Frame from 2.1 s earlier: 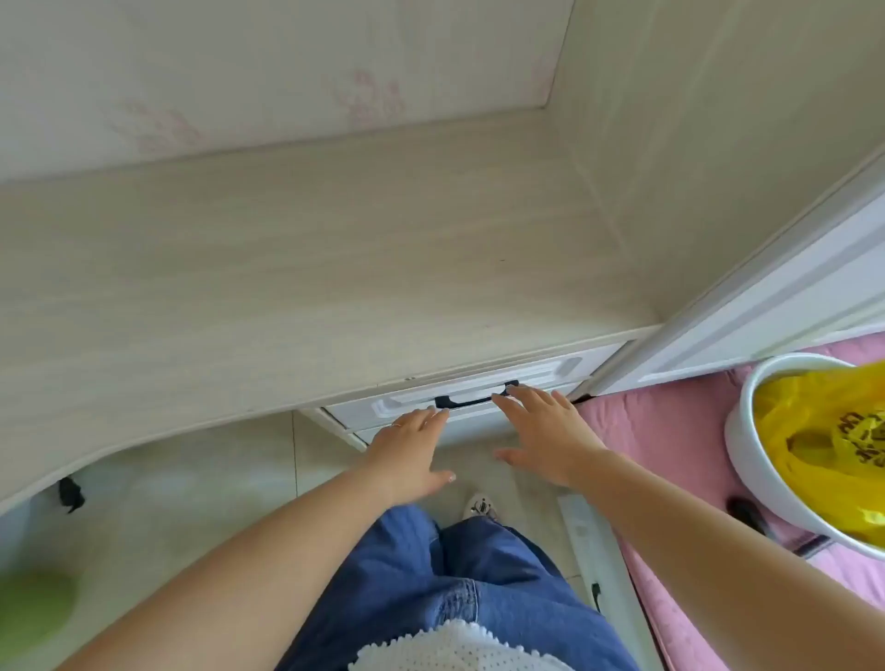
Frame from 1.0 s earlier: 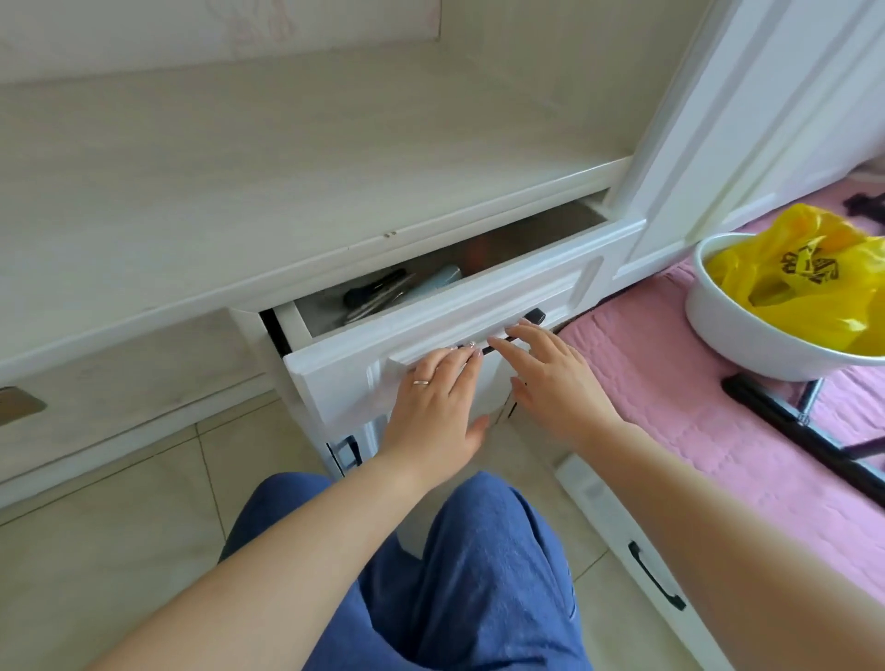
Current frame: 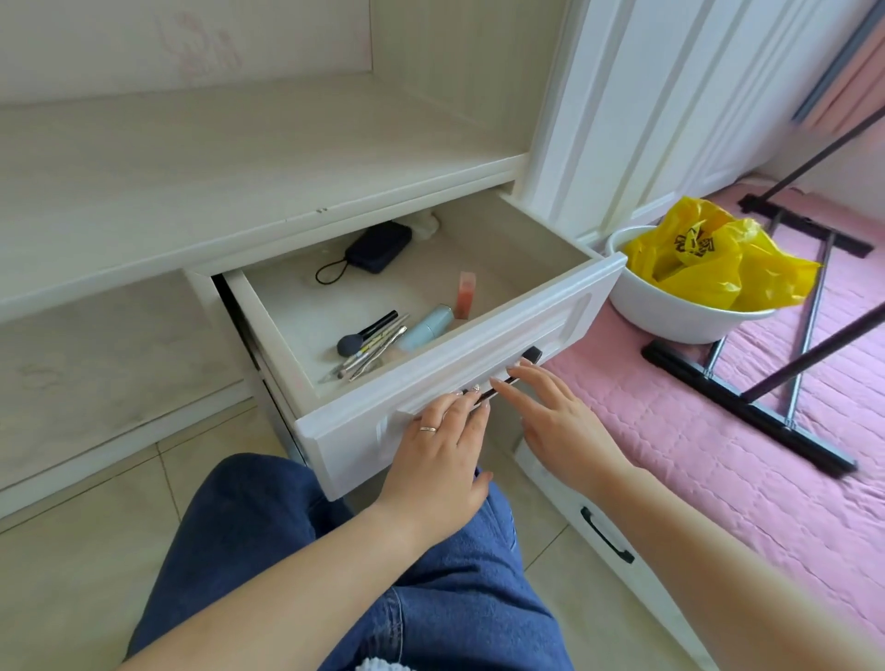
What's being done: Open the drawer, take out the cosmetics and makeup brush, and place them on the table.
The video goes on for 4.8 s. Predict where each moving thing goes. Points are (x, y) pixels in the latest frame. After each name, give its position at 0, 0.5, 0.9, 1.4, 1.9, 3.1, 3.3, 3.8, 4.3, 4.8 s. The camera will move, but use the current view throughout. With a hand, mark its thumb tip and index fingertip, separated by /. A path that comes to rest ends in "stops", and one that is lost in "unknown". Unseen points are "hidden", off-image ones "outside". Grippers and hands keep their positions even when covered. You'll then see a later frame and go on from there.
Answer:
light blue cosmetic bottle: (423, 331) (423, 331) (423, 331) (428, 317) (426, 306) outside outside outside outside outside
pink lip gloss tube: (465, 295) (465, 295) (465, 295) (467, 274) (471, 250) outside outside outside outside outside
left hand: (494, 463)/(485, 393) (532, 397)/(531, 335) (452, 248)/(454, 236) (448, 336)/(430, 297) (430, 325)/(421, 320) outside outside outside outside outside
right hand: (535, 422)/(500, 383) (541, 340)/(513, 317) (501, 250)/(480, 210) (470, 300)/(468, 284) (475, 272)/(474, 272) outside outside outside outside outside

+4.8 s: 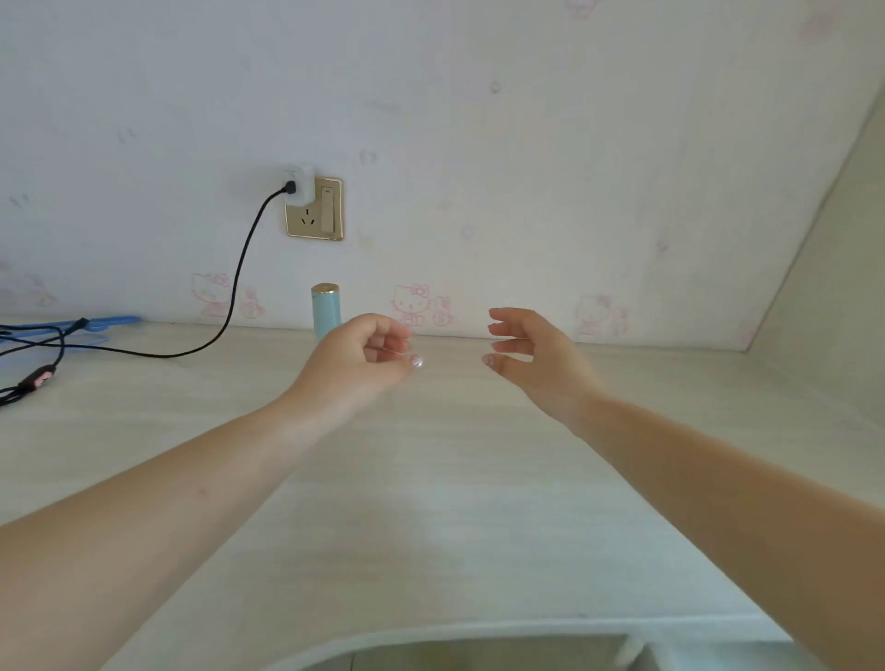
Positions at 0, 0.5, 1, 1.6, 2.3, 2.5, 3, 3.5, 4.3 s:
black powder brush: hidden outside outside outside outside outside outside (591, 501) (438, 390)
yellow makeup pencil: hidden outside outside outside outside outside outside (721, 453) (491, 384)
left hand: (418, 359)/(414, 336) (873, 661)/(880, 614) outside outside outside outside outside (605, 488)/(609, 490) (438, 378)/(439, 391)
right hand: (483, 354)/(486, 311) outside outside outside outside outside outside (727, 533)/(703, 517) (506, 408)/(508, 404)

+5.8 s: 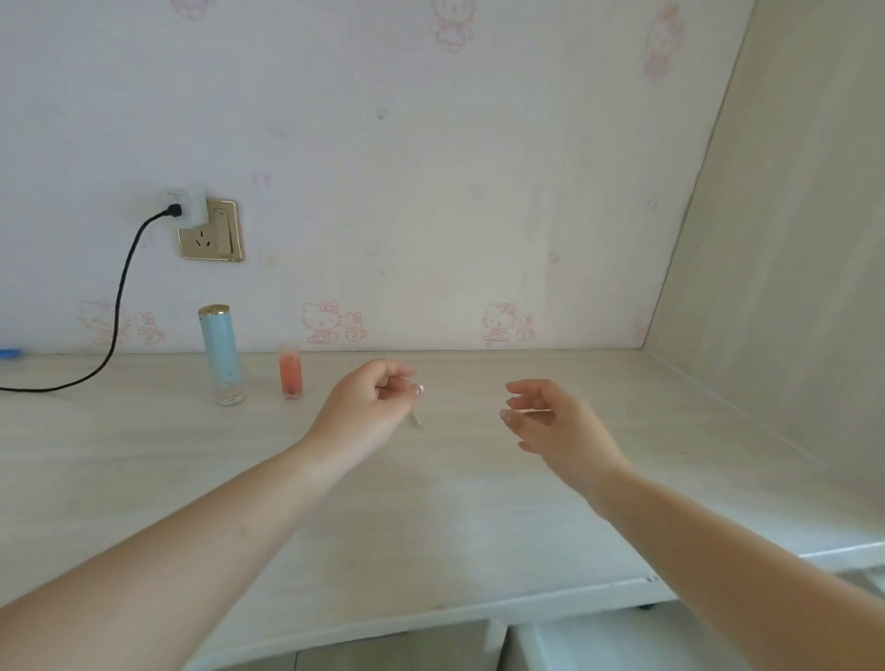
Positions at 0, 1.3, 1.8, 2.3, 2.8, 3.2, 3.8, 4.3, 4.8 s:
thin eyeshadow brush: hidden outside outside outside (717, 615) (542, 467) (459, 397) stops
silver cosmetic pen: hidden outside outside outside (794, 639) (609, 457) (495, 391) (493, 381) (491, 383)
left hand: (415, 384)/(419, 376) outside outside outside (702, 630)/(700, 618) (543, 480)/(541, 473) (465, 397)/(457, 394) (456, 389)/(453, 386) (455, 390)/(451, 391)
right hand: (498, 411)/(504, 389) outside outside outside outside (614, 514)/(607, 506) (499, 419)/(505, 425) (497, 401)/(502, 404) (500, 404)/(503, 404)

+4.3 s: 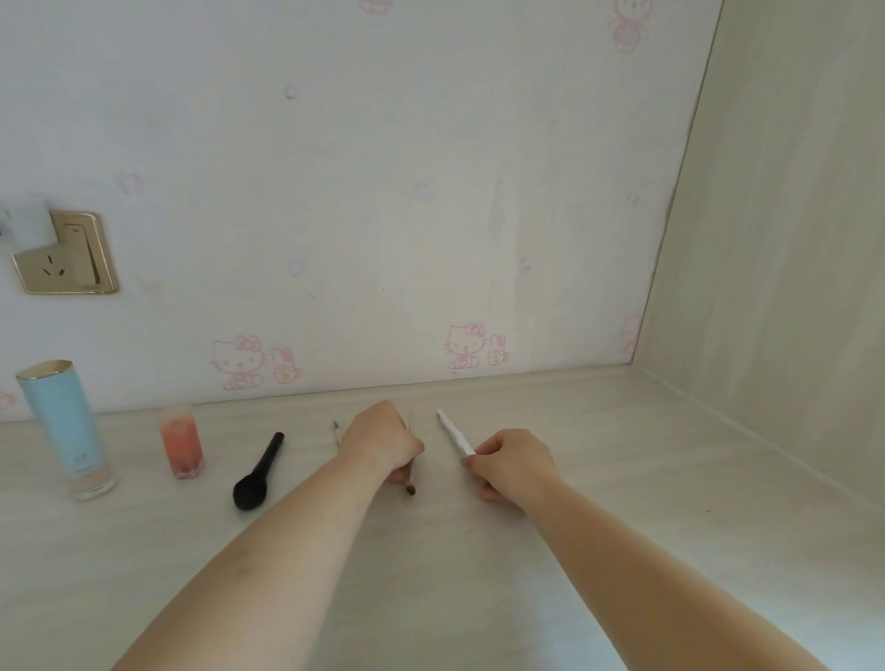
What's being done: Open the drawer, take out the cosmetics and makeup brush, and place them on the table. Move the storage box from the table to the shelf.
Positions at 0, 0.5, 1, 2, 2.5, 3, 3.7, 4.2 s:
left hand: (412, 445)/(406, 443) (411, 445)/(406, 448) (435, 441)/(414, 441) outside unknown
right hand: (465, 457)/(472, 462) (469, 459)/(474, 460) (467, 454)/(477, 446) outside unknown

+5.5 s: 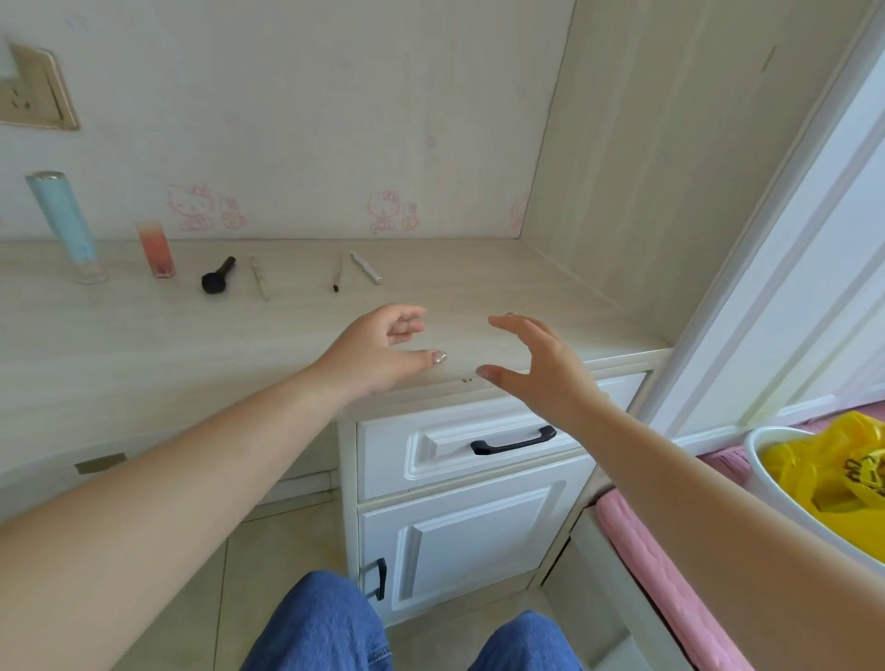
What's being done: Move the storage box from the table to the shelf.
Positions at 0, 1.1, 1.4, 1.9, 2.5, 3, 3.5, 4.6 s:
left hand: (443, 358)/(429, 311) outside outside outside unknown
right hand: (477, 366)/(489, 314) (2, 139)/outside outside outside unknown

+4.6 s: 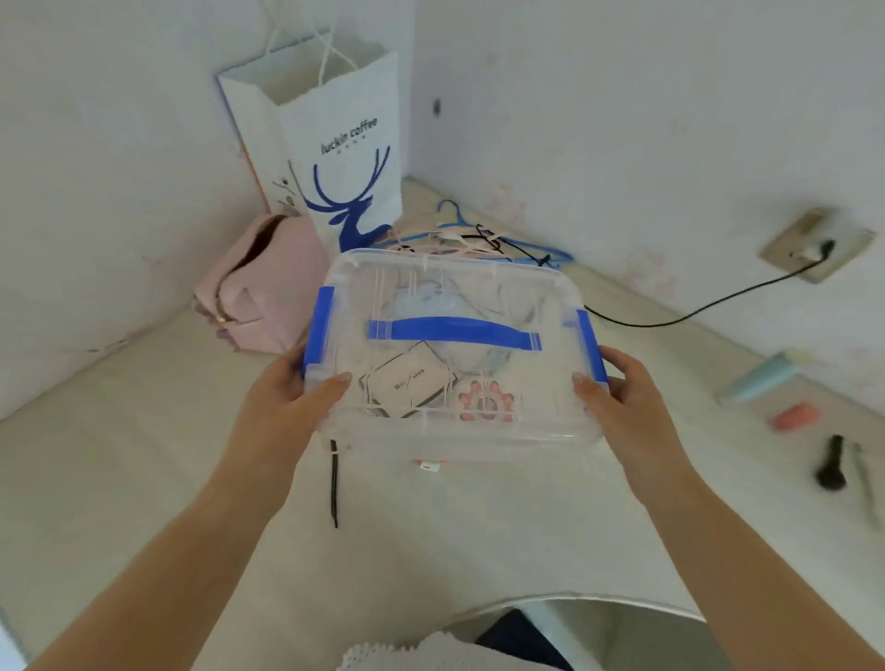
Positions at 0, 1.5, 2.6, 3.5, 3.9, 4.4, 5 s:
clear storage box with blue latches: (454, 367) outside outside outside outside stops
clear box lid with blue handle: (454, 333) outside outside outside outside outside outside
left hand: (347, 373)/(343, 339) (869, 534)/(843, 503) outside outside outside outside outside
right hand: (574, 373)/(592, 345) outside outside outside outside outside outside

